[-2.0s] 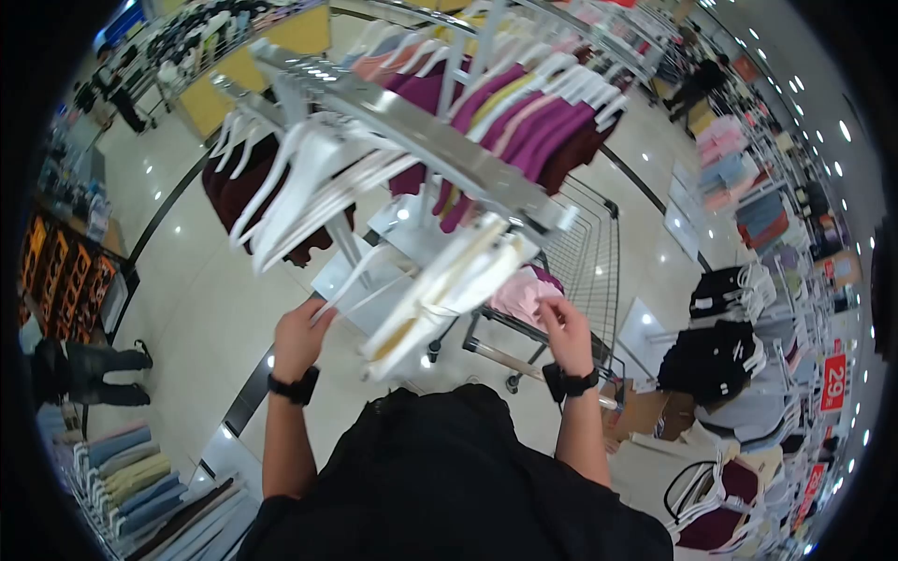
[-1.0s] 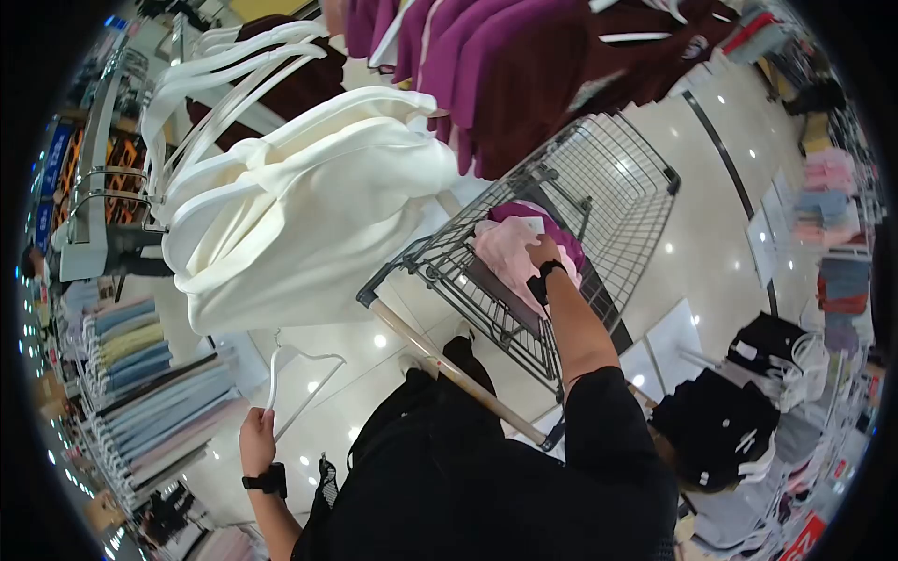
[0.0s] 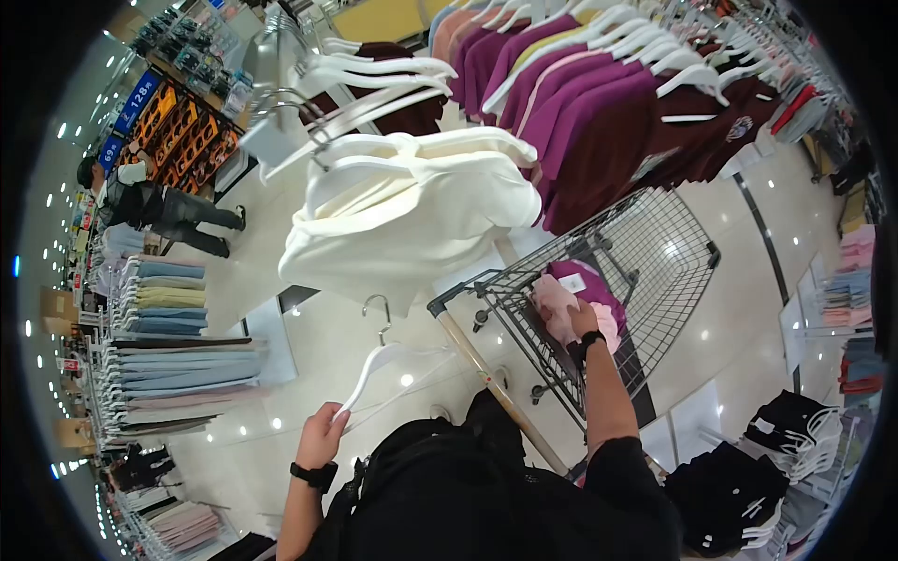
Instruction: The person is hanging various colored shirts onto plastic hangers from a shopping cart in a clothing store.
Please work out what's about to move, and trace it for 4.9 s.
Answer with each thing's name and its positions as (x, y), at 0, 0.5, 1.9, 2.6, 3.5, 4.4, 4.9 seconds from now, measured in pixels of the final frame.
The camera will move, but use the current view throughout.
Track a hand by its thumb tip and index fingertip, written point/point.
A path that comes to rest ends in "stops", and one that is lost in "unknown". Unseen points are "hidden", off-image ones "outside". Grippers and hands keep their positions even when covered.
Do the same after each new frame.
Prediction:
white plastic hanger: (390, 365) (390, 377) (547, 411) (623, 470) (657, 480) (676, 470) (648, 501)
pink T-shirt with small print: (558, 304) (556, 363) (644, 461) (648, 497) (635, 490) (649, 498) (636, 490)
left hand: (346, 413)/(344, 415) (342, 410)/(342, 405) (439, 451)/(434, 444) (488, 449)/(493, 430) (572, 474)/(563, 464) (591, 467)/(602, 453) (598, 470)/(592, 458)
right hand: (566, 306)/(573, 300) (541, 386)/(544, 371) (703, 448)/(696, 466) (694, 473)/(700, 480) (700, 516)/(681, 496) (721, 513)/(691, 496) (699, 535)/(669, 515)

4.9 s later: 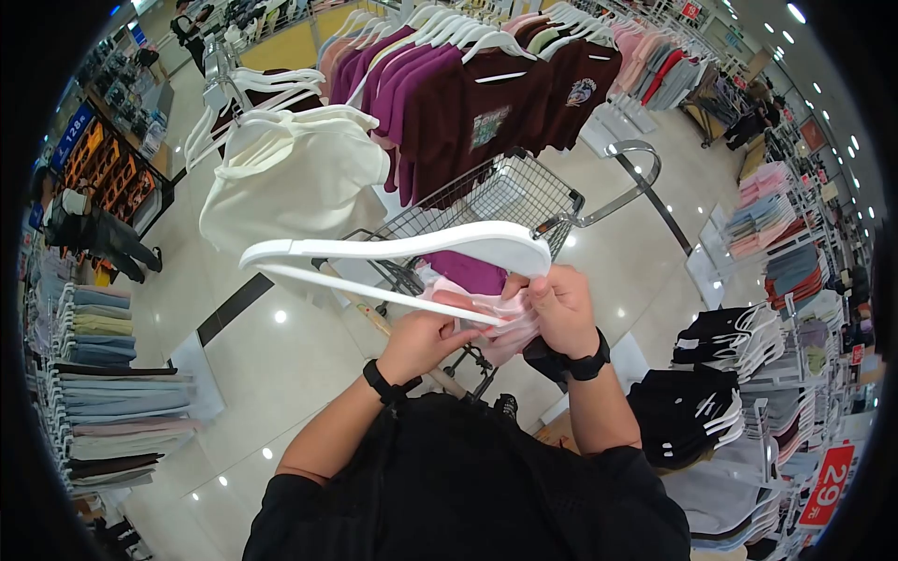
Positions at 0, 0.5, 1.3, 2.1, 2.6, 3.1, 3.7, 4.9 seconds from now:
white plastic hanger: (456, 252) (463, 245) (476, 252) (505, 315) (520, 340) (457, 329) (267, 355) (252, 158)
pink T-shirt with small print: (494, 320) (494, 317) (484, 322) (480, 341) (469, 344) (431, 314) (303, 306) (266, 206)
left hand: (467, 337)/(457, 326) (464, 355)/(467, 335) (438, 317)/(441, 300) (367, 330)/(362, 340) (357, 322)/(350, 336) (365, 338)/(357, 325) (251, 365)/(224, 377) (224, 227)/(222, 232)
right hand: (537, 278)/(510, 294) (540, 273)/(512, 289) (543, 286)/(520, 294) (570, 328)/(566, 336) (567, 358)/(565, 357) (512, 353)/(520, 332) (452, 335)/(462, 289) (342, 158)/(349, 144)

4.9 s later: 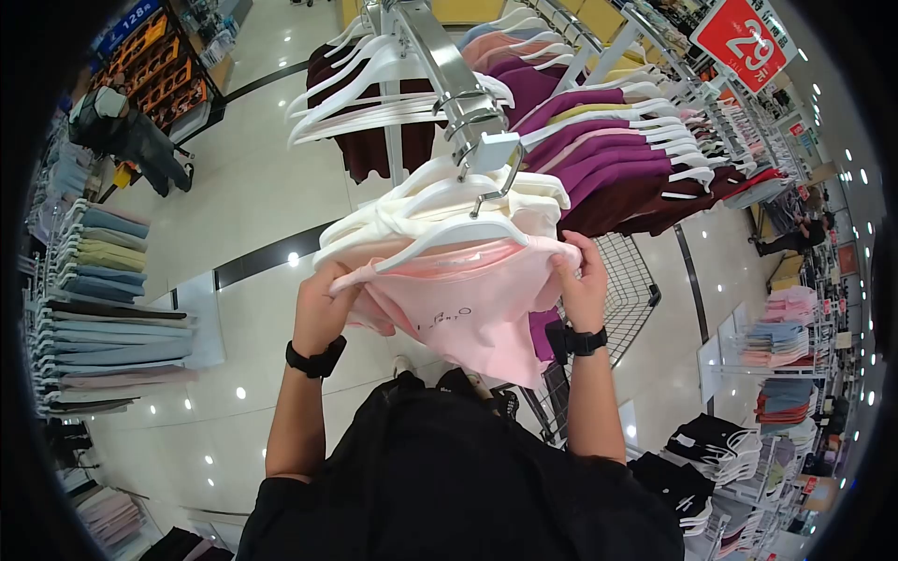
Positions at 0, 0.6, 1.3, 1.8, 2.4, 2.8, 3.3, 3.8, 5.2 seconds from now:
white plastic hanger: (463, 234) (464, 209) stops
pink T-shirt with small print: (460, 306) (491, 270) (446, 253) (438, 261) stops
metal shopping cart: (589, 309) (589, 309) (562, 309) (567, 318) (572, 318) (583, 325) (577, 333) stops
purple patterned T-shirt: (543, 334) (543, 334) (543, 334) (543, 334) (543, 334) (543, 334) (543, 334) (556, 324) (580, 344)
left hand: (358, 280)/(352, 283) (469, 320)/(472, 299) (394, 278)/(385, 262) (392, 324)/(388, 324) (472, 327)/(454, 304) (498, 354)/(481, 336) (494, 375)/(476, 358) (490, 382)/(473, 366) (434, 396)/(426, 381)
right hand: (549, 260)/(558, 242) (466, 305)/(463, 295) (501, 365)/(497, 380) (505, 386)/(502, 396) (513, 386)/(507, 394) (543, 409)/(540, 415) (594, 378)/(581, 378) (561, 327)/(559, 326) (615, 355)/(619, 346)

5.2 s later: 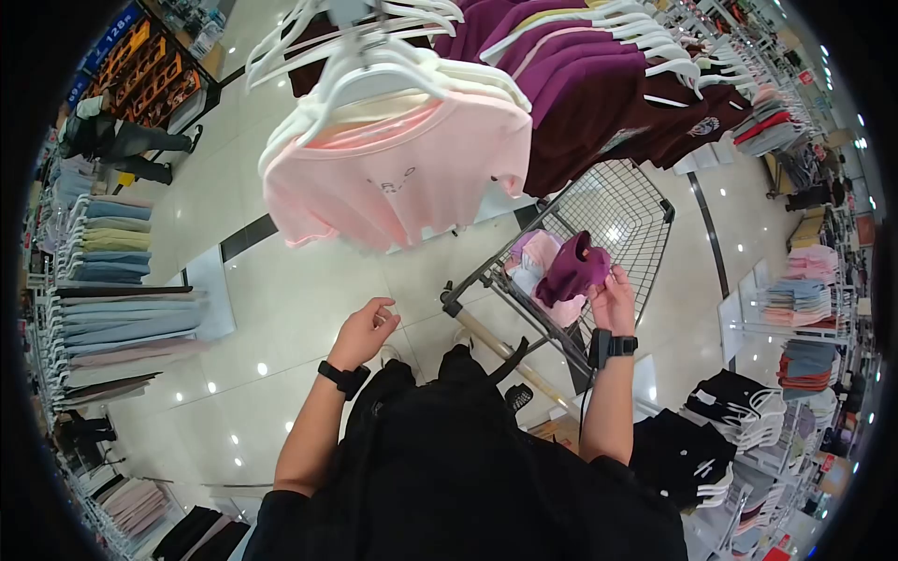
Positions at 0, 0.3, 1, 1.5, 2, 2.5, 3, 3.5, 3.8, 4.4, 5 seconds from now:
purple patterned T-shirt: (572, 269) (487, 318) (416, 353) (344, 321) (323, 327) (386, 318) (370, 281) (417, 274) (441, 278) (406, 272) (424, 290)
white plastic hanger: hidden hidden hidden hidden hidden hidden (325, 17) (325, 17) (328, 23) (355, 50) (312, 211)
left hand: (397, 320)/(391, 305) (342, 337)/(345, 312) (307, 387)/(316, 375) (209, 353)/(206, 363) (197, 349)/(189, 353) (274, 357)/(282, 349) (261, 262)/(263, 252) (246, 83)/(239, 67) (265, 72)/(262, 67) (279, 69)/(275, 68) (287, 209)/(276, 212)
right hand: (609, 274)/(613, 265) (421, 438)/(446, 421) (249, 465)/(248, 456) (288, 394)/(293, 381) (311, 353)/(316, 359) (352, 333)/(352, 340) (403, 255)/(396, 255) (404, 247)/(401, 254) (406, 232)/(398, 233) (366, 232)/(360, 235) (415, 241)/(408, 237)

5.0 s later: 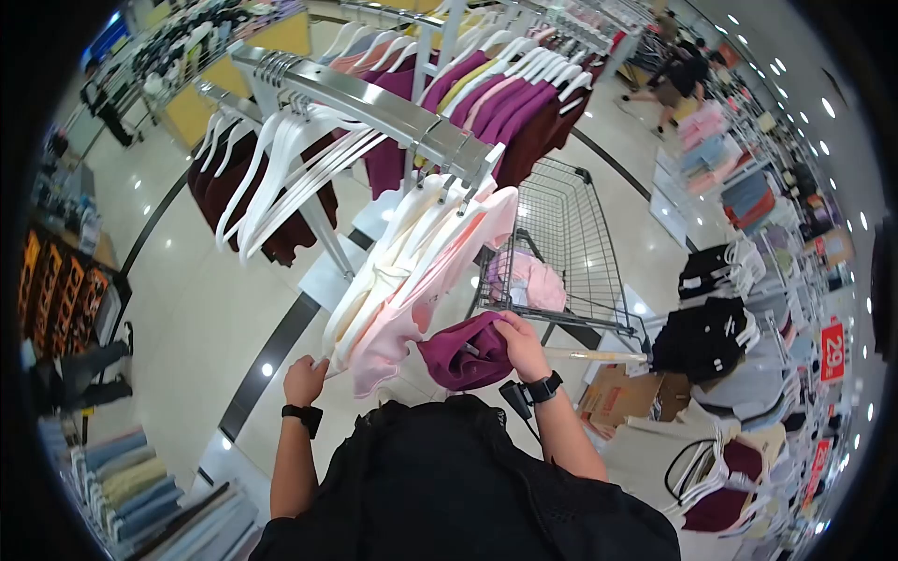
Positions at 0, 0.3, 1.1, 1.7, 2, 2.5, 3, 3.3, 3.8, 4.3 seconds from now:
purple patterned T-shirt: (466, 353) (488, 340) (504, 392) (558, 452) (590, 423) (612, 367) (580, 385) (546, 375) (507, 364) (475, 334)
white plastic hanger: (372, 352) (379, 397) (469, 441) (548, 469) (596, 389) (665, 376) (637, 353) (599, 331) (533, 344) (499, 281)
left hand: (326, 362)/(314, 370) (347, 407)/(337, 421) (421, 497)/(419, 510) (484, 505)/(473, 517) (475, 439)/(475, 424) (594, 378)/(589, 376) (553, 430)/(551, 444) (491, 429)/(492, 448) (459, 387)/(451, 379) (435, 361)/(420, 366)
right hand: (495, 320)/(485, 321) (505, 315)/(500, 321) (538, 371)/(531, 373) (581, 434)/(578, 431) (640, 385)/(627, 384) (672, 359)/(660, 361) (655, 336)/(648, 338) (623, 315)/(618, 319) (559, 328)/(551, 318) (536, 278)/(519, 253)

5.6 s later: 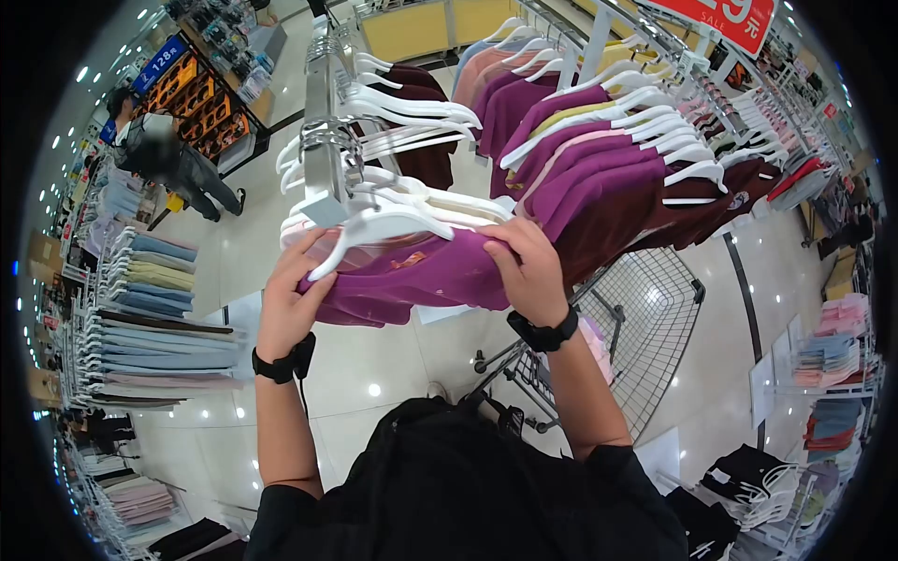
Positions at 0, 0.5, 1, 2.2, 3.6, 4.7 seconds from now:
purple patterned T-shirt: (414, 278) (401, 295) (417, 286) stops
white plastic hanger: (382, 229) (366, 241) (374, 238) stops
white plastic hanger: (379, 126) (379, 126) (387, 130) hidden (404, 406) (417, 464)
light pink shirt: (592, 351) (592, 351) (592, 351) (592, 351) (589, 345) (584, 486)
left hand: (335, 278)/(329, 273) (265, 252)/(271, 249) (312, 169)/(310, 163) (324, 318)/(328, 309) (364, 434)/(359, 440) (364, 519)/(367, 521)
right hand: (495, 248)/(492, 235) (531, 276)/(537, 267) (492, 375)/(503, 370) (522, 369)/(519, 368) (618, 338)/(616, 340) (617, 498)/(619, 491)

